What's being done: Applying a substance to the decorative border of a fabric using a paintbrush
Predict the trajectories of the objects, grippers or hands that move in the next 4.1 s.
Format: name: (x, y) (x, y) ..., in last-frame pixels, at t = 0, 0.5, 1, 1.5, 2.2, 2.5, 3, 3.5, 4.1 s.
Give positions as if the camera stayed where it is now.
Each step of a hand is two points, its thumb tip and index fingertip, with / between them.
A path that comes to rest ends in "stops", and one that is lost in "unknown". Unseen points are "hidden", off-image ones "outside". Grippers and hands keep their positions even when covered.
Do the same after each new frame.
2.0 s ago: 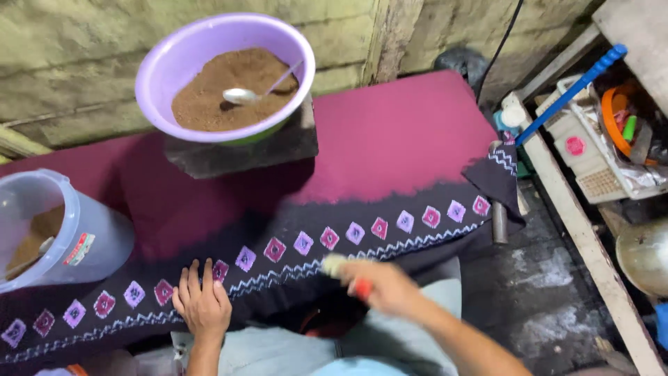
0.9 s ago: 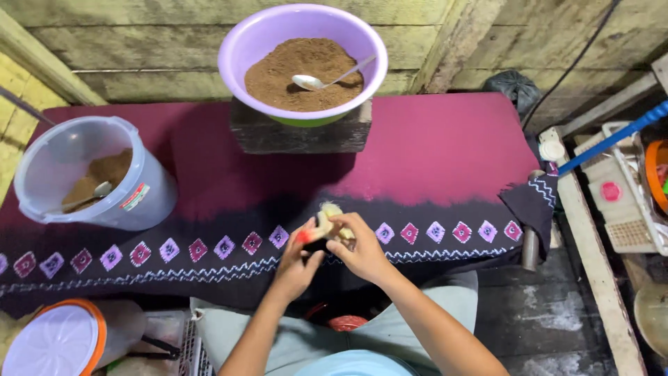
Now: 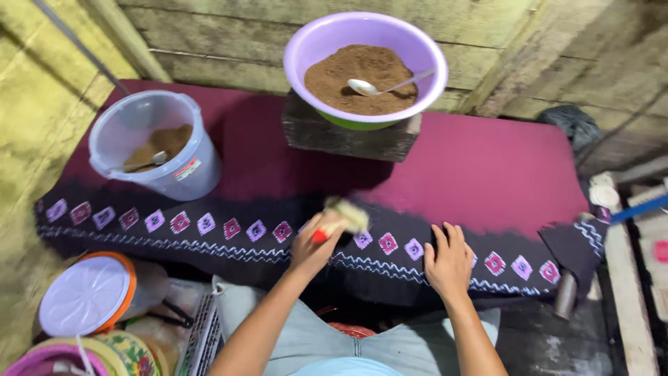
paintbrush with red-tipped handle: (336, 222) (298, 198) (281, 232) (258, 182) (203, 262) (289, 191) (322, 179) (148, 267) (361, 217)
left hand: (343, 227)/(338, 222) (300, 202)/(299, 196) (284, 238)/(284, 232) (262, 187)/(259, 180) (198, 257)/(199, 263) (285, 188)/(282, 184) (316, 175)/(317, 182) (143, 269)/(141, 264) (358, 214)/(360, 210)

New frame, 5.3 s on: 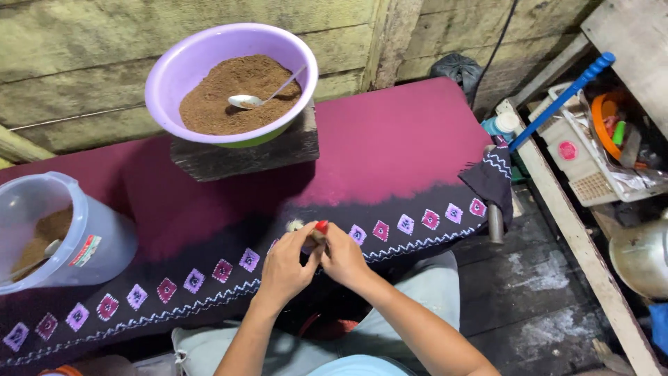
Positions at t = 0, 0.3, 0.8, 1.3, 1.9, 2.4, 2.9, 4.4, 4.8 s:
paintbrush with red-tipped handle: (310, 231) (353, 217) (496, 241) (355, 213) (291, 198) (223, 211) (218, 209) (338, 182) (298, 176)
left hand: (321, 249)/(317, 225) (293, 244)/(290, 228) (272, 269)/(275, 251) (224, 269)/(216, 249) (126, 286)/(129, 278) (102, 311)/(95, 297) stops
right hand: (320, 248)/(315, 235) (337, 217)/(351, 217) (486, 246)/(496, 230) (360, 208)/(341, 209) (299, 200)/(281, 191) (223, 217)/(204, 209) (211, 232)/(195, 227) (332, 186)/(329, 187) (292, 184)/(299, 173)

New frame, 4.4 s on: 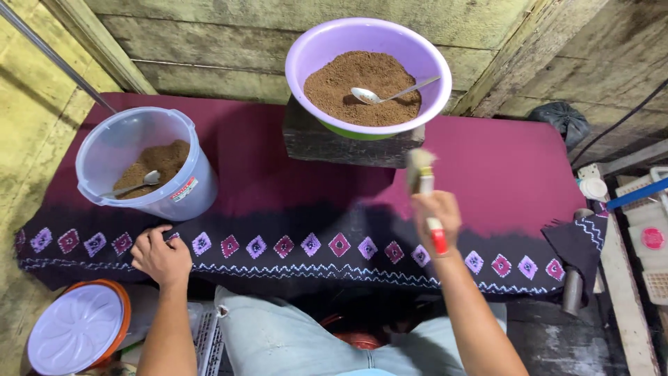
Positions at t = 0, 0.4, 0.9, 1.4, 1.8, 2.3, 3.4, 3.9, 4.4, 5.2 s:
paintbrush with red-tipped handle: (426, 196) (391, 179) (496, 82) (321, 51) (323, 16) outside (313, 47) (347, 49) (393, 34) (414, 193)
left hand: (169, 243)/(166, 232) (170, 242)/(166, 229) (224, 208)/(233, 203) (285, 80)/(289, 81) (288, 75)/(290, 72) (287, 86)/(287, 74) (288, 80)/(294, 64) (287, 78)/(290, 65) (252, 109)/(268, 130) (319, 206)/(318, 217)
right hand: (418, 199)/(415, 199) (383, 184)/(392, 176) (500, 73)/(499, 70) (319, 34)/(320, 26) (322, 14)/(332, 0) outside (308, 38)/(316, 36) (342, 38)/(351, 33) (398, 22)/(404, 9) (412, 195)/(412, 185)

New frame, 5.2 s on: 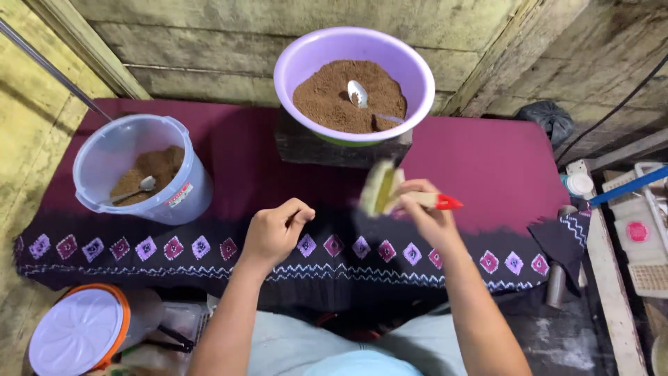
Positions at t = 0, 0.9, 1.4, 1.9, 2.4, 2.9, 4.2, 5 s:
paintbrush with red-tipped handle: (402, 195) (358, 181) (340, 219) (353, 226) (335, 234) (387, 186) (411, 192) (388, 185)
left hand: (309, 210)/(309, 220) (270, 190)/(265, 186) (272, 192)/(269, 184) (355, 240)/(359, 213) (336, 233)/(340, 228) (299, 219)/(291, 208) (274, 231)/(275, 212) (272, 231)/(275, 212)
right hand: (400, 197)/(400, 187) (357, 188)/(362, 178) (344, 230)/(350, 225) (353, 226)/(358, 223) (337, 255)/(340, 222) (396, 196)/(394, 188) (394, 192)/(397, 193) (382, 198)/(384, 187)

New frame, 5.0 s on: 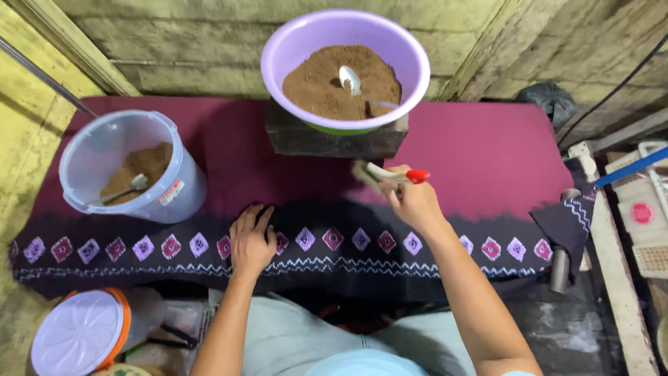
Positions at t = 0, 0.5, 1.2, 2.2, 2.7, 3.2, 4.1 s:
paintbrush with red-tipped handle: (386, 175) (339, 259) (343, 225) (320, 234) (254, 170) (248, 186) (181, 246)
left hand: (270, 227)/(272, 207) (267, 228)/(272, 208) (266, 230)/(271, 210) (325, 247)/(321, 234) (257, 173)/(245, 177) (250, 189)/(256, 182) (178, 245)/(178, 237)
right hand: (380, 189)/(382, 177) (346, 268)/(348, 262) (350, 230)/(347, 219) (318, 251)/(334, 244) (364, 242)/(363, 229) stops

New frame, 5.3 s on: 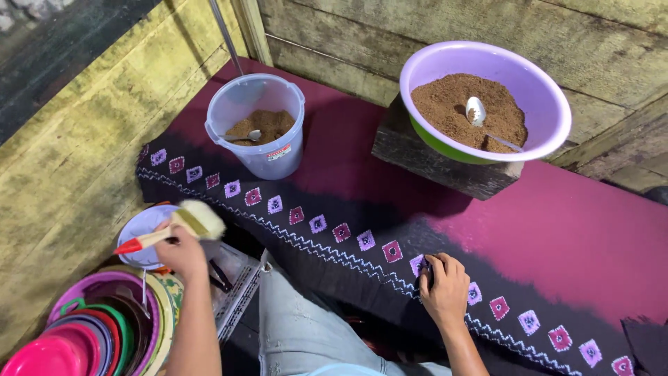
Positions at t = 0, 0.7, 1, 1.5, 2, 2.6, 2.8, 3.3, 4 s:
paintbrush with red-tipped handle: (175, 230) (420, 261) (447, 252) outside outside outside outside outside outside
left hand: (173, 229)/(169, 220) (421, 256)/(430, 254) (404, 230)/(409, 213) (369, 239)/(379, 221) (361, 237)/(373, 225) (362, 236)/(380, 219) stops
right hand: (425, 273)/(428, 258) (417, 274)/(436, 244) (436, 255)/(443, 255) (661, 213)/(660, 229) outside outside outside outside outside

